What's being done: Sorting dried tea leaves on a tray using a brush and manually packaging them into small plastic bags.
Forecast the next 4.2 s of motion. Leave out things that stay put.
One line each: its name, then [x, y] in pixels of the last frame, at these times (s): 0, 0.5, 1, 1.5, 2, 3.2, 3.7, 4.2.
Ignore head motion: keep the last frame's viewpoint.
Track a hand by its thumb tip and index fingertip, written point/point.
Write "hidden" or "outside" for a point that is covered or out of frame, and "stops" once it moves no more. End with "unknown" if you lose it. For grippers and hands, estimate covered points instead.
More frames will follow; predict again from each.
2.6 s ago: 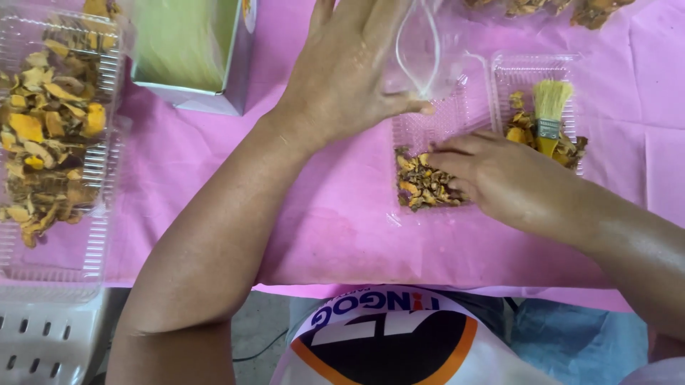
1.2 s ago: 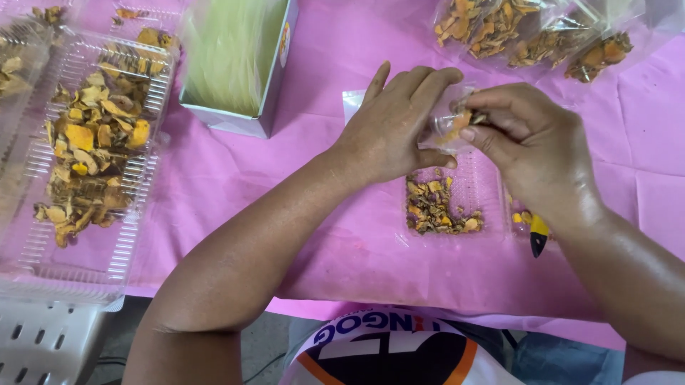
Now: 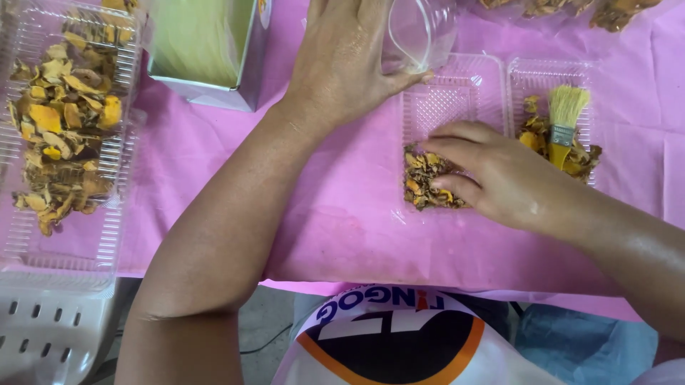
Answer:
small clear zip bag: [417, 32] [430, 52] [436, 57] [440, 61] [446, 75] [417, 46] [425, 53] [440, 64]
second pinch of dried tea pieces: [430, 178] [425, 188] [423, 194] [519, 77] [453, 61] hidden hidden hidden
third pinch of dried tea pieces: hidden hidden hidden hidden hidden [414, 188] [414, 198] [436, 194]
left hand: [424, 77]/outside [425, 96]/outside [430, 114]/outside [440, 132]/outside [468, 139]/[458, 11] [452, 90]/[395, 33] [457, 94]/[406, 17] [438, 108]/outside
right hand: [434, 188]/[417, 145] [440, 205]/[404, 170] [431, 194]/[407, 181] [530, 91]/[516, 59] [462, 69]/[445, 44] [429, 204]/[411, 195] [428, 205]/[403, 194] [501, 199]/[420, 208]

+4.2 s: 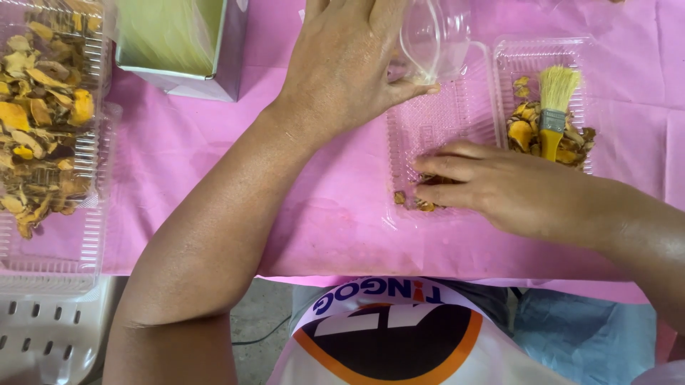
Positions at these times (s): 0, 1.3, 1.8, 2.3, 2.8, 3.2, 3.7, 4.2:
small clear zip bag: [430, 43] [439, 42] [389, 31] [414, 52] [425, 55] [426, 57] [429, 61] hidden
fourth pinch of dried tea pieces: hidden [432, 192] [432, 192] [420, 194] [409, 192] [429, 179] [444, 188] [448, 193]
left hand: [430, 90]/outside [470, 115]/outside [448, 48]/[372, 62] [447, 78]/[389, 64] [448, 82]/[390, 71] [447, 85]/[394, 74] [446, 96]/[394, 74] unknown
right hand: [497, 185]/[414, 196] outside/[523, 9] [445, 188]/[421, 153] [443, 197]/[418, 185] [441, 201]/[402, 199] [473, 193]/[432, 207] [497, 195]/[428, 195] [475, 193]/[438, 193]

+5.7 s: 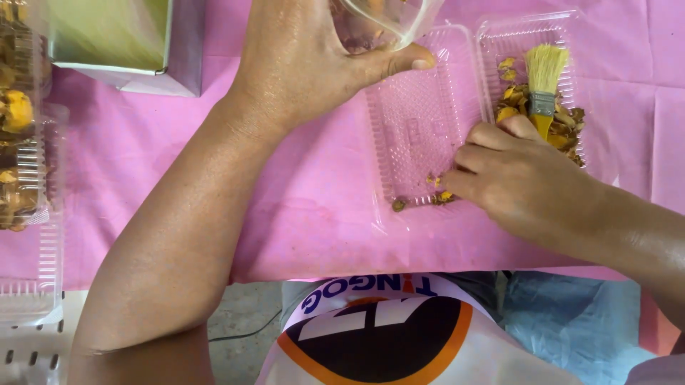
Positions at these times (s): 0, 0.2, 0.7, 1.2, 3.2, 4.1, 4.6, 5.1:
small clear zip bag: [383, 24] [390, 21] [411, 29] [404, 28] [415, 36] [400, 25] [405, 20] [409, 2]
left hand: [436, 57]/[363, 54] [427, 62]/[369, 13] [420, 106]/outside [441, 106]/outside [447, 111]/[401, 10] [441, 83]/[378, 15] [446, 83]/[386, 13] [453, 94]/outside
right hand: [460, 174]/[456, 185] [456, 152]/[469, 168] outside [521, 71]/[490, 77] [502, 77]/[490, 88] [440, 182]/[394, 177] [441, 174]/[439, 182] outside

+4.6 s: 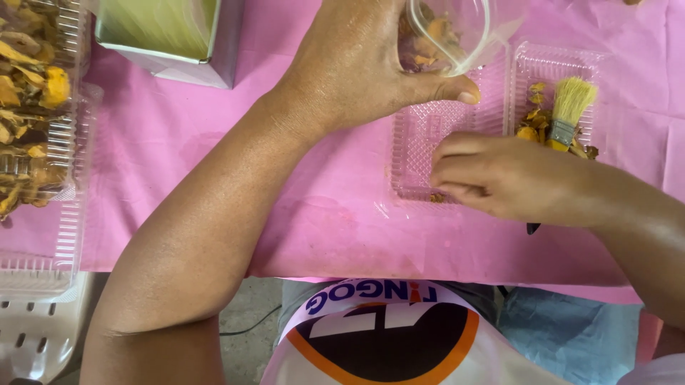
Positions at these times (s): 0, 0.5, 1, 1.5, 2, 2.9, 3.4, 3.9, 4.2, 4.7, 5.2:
small clear zip bag: [447, 38] [459, 23] [445, 32] outside outside [514, 9] outside outside outside [587, 26] [573, 51]
left hand: [481, 101]/[429, 30] [491, 112]/outside [479, 108]/outside outside outside outside outside outside outside outside outside
right hand: [458, 187]/[456, 196] outside [454, 73]/[416, 92] outside outside [625, 11]/[500, 7] [614, 23]/[538, 8] [602, 8]/[531, 23] outside [637, 1]/outside outside

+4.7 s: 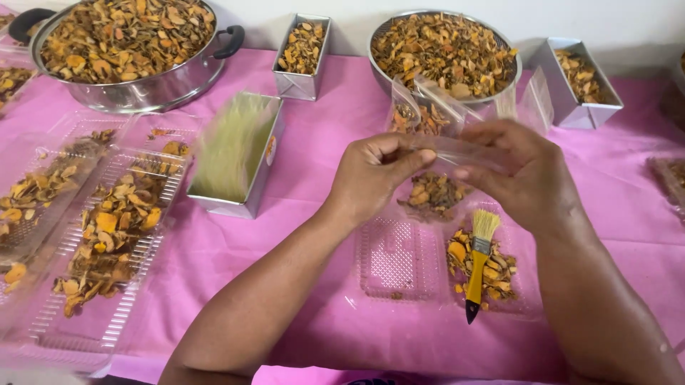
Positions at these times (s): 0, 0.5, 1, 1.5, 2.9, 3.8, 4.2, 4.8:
small clear zip bag: [441, 184] [439, 195] [441, 201] [442, 199] [494, 133] [429, 134] [421, 147] [394, 143]
left hand: [429, 155]/[433, 148] [434, 167]/[437, 161] [444, 178]/[446, 171] [436, 165]/[436, 155] [423, 156]/[440, 126] [381, 112]/[391, 97] [413, 203]/[441, 132] [389, 134]/[412, 131]
right hand: [457, 174]/[468, 125] [452, 171]/[451, 165] [442, 177]/[446, 179] [468, 166]/[476, 163] [565, 111]/[568, 113] [455, 173]/[445, 181] [460, 177]/[447, 191] [437, 177]/[442, 171]

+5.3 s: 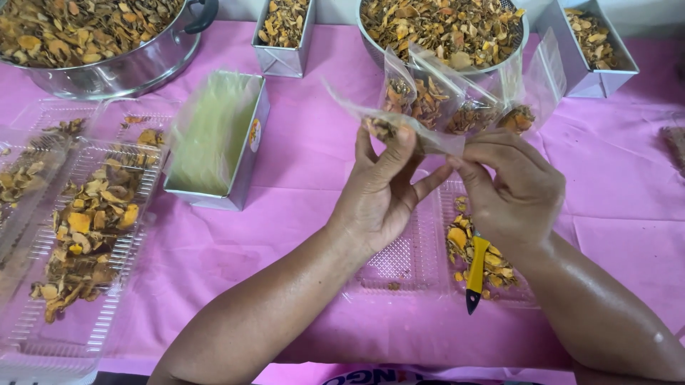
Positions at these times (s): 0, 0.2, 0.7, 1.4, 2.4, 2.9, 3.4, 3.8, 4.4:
small clear zip bag: [398, 126] [430, 103] [445, 141] [426, 140] [425, 150] [407, 119] [395, 187] [393, 151] [387, 117]
left hand: [407, 136]/[390, 130] [423, 149]/[391, 127] [436, 171]/[407, 118] [440, 175]/[411, 115] [432, 182]/[427, 127] [435, 207]/[424, 145] [423, 227]/[422, 95] [422, 236]/[419, 107] [413, 216]/[439, 146]
right hand: [451, 154]/[458, 151] [485, 124]/[499, 121] [485, 129]/[482, 101] [478, 130]/[499, 108] [492, 130]/[482, 127] [470, 133]/[463, 134] [437, 158]/[437, 158] [429, 162]/[424, 159] [435, 186]/[421, 153]

